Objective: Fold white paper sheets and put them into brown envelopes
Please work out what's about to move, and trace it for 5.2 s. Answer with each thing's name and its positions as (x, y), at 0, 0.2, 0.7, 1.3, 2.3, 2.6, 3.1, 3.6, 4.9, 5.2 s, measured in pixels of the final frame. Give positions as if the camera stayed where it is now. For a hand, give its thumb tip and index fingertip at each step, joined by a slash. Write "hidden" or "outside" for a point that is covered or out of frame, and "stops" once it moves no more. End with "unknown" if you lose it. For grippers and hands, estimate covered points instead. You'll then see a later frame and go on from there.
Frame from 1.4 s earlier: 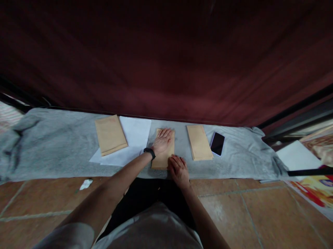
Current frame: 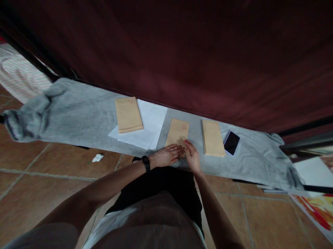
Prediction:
left hand: (178, 160)/(185, 154) (178, 160)/(183, 154) (178, 160)/(185, 154) (178, 159)/(184, 154) (184, 135)/(187, 129) (185, 135)/(188, 128) (180, 148)/(183, 141) (169, 154)/(175, 150) (172, 164)/(177, 154) (174, 164)/(179, 154)
right hand: (186, 148)/(183, 142) (180, 144)/(175, 139) (175, 133)/(175, 125) (175, 139)/(173, 131) (176, 160)/(175, 149) (177, 160)/(175, 150) (178, 158)/(175, 153) (180, 156)/(176, 154) (179, 165)/(178, 155) (179, 165)/(180, 155)

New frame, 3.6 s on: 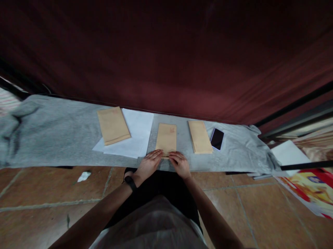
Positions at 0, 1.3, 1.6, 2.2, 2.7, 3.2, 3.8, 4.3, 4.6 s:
brown envelope: (166, 140) (166, 142) (166, 141) (166, 140) (167, 141) (167, 141) (167, 140) (174, 131) (171, 141)
left hand: (160, 159)/(165, 154) (164, 169)/(167, 157) (166, 168)/(169, 157) (172, 155)/(173, 146) (174, 136)/(174, 129) (166, 160)/(168, 150) (159, 155)/(157, 143) (171, 150)/(172, 142) (169, 156)/(172, 151)
right hand: (170, 159)/(167, 157) (170, 168)/(169, 158) (171, 168)/(170, 158) (171, 168)/(170, 159) (171, 167)/(170, 157) (171, 166)/(169, 157) (168, 164)/(167, 156) (176, 152)/(173, 155) (171, 157)/(169, 159)

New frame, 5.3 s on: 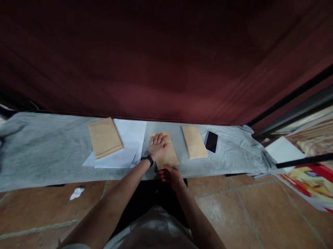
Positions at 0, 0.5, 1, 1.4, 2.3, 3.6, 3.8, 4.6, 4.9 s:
brown envelope: (164, 149) (167, 147) (193, 141) stops
white paper sheet: (125, 144) (125, 144) (125, 144) (126, 144) (125, 145) (161, 155) (164, 152) (163, 149) (163, 149)
left hand: (167, 145)/(167, 137) (161, 167)/(164, 158) (136, 168)/(138, 158) (132, 171)/(133, 161) (125, 171)/(125, 161) (167, 184)/(168, 177) (158, 174)/(160, 166) (163, 163)/(166, 152) (160, 162)/(159, 151)
right hand: (165, 165)/(163, 169) (169, 161)/(168, 167) (194, 150)/(194, 157) (196, 153)/(194, 158) (192, 156)/(189, 162) (174, 164)/(174, 163) (175, 161)/(175, 161) (162, 159)/(162, 150) (165, 161)/(168, 151)

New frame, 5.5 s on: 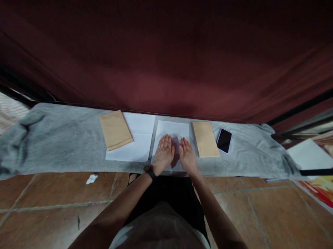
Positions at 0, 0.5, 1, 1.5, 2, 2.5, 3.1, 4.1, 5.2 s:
white paper sheet: (171, 145) (171, 145) (171, 145) (172, 144) (172, 145) (171, 150) (172, 156) (170, 147) (172, 148)
left hand: (172, 148)/(171, 137) (169, 132)/(168, 125) (165, 130)/(162, 123) (168, 156)/(167, 145) (162, 171)/(165, 160) (157, 172)/(165, 166) (152, 166)/(152, 167) (158, 141)/(158, 138) (174, 162)/(173, 149)
right hand: (180, 149)/(181, 140) (174, 133)/(176, 127) (178, 131)/(183, 125) (172, 156)/(175, 146) (183, 173)/(184, 159) (190, 171)/(183, 164) (194, 165)/(191, 164) (181, 148)/(182, 139) (178, 149)/(181, 141)

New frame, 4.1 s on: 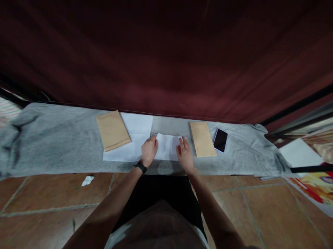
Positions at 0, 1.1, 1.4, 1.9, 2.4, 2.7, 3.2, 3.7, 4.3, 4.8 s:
left hand: (156, 141)/(156, 139) (172, 162)/(171, 149) (170, 162)/(169, 149) (170, 159)/(170, 148) (169, 144)/(169, 135) (166, 145)/(163, 135) (166, 147)/(164, 137) (166, 153)/(163, 143) (168, 162)/(167, 151) (165, 164)/(163, 152)
right hand: (178, 148)/(179, 139) (176, 149)/(179, 141) (168, 149)/(168, 142) (173, 149)/(174, 140) (173, 148)/(175, 140) (174, 148)/(180, 139) (172, 153)/(174, 145) (181, 158)/(187, 149) (177, 160)/(181, 151) (185, 154)/(188, 151)

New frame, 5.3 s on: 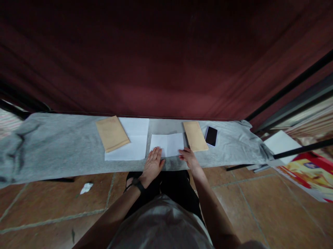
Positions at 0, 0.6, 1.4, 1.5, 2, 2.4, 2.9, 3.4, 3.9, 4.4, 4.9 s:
white paper sheet: (167, 145) (168, 147) (167, 147) (166, 148) (166, 148) (167, 148) (167, 152) (168, 151) (168, 147) stops
left hand: (163, 160)/(161, 150) (161, 158)/(170, 150) (169, 150)/(172, 144) (173, 150)/(175, 144) (168, 140)/(169, 134) (164, 170)/(168, 158) (155, 166)/(162, 162) (156, 158)/(160, 155) (157, 151)/(156, 145) (157, 150)/(155, 142) (157, 150)/(155, 142)
right hand: (179, 151)/(180, 150) (170, 159)/(171, 158) (173, 160)/(174, 162) (173, 160)/(173, 163) (173, 160)/(172, 163) (173, 163)/(172, 165) (176, 167)/(176, 168) (182, 160)/(178, 158) (178, 152)/(177, 151) (178, 152)/(179, 147) (175, 151)/(174, 144)

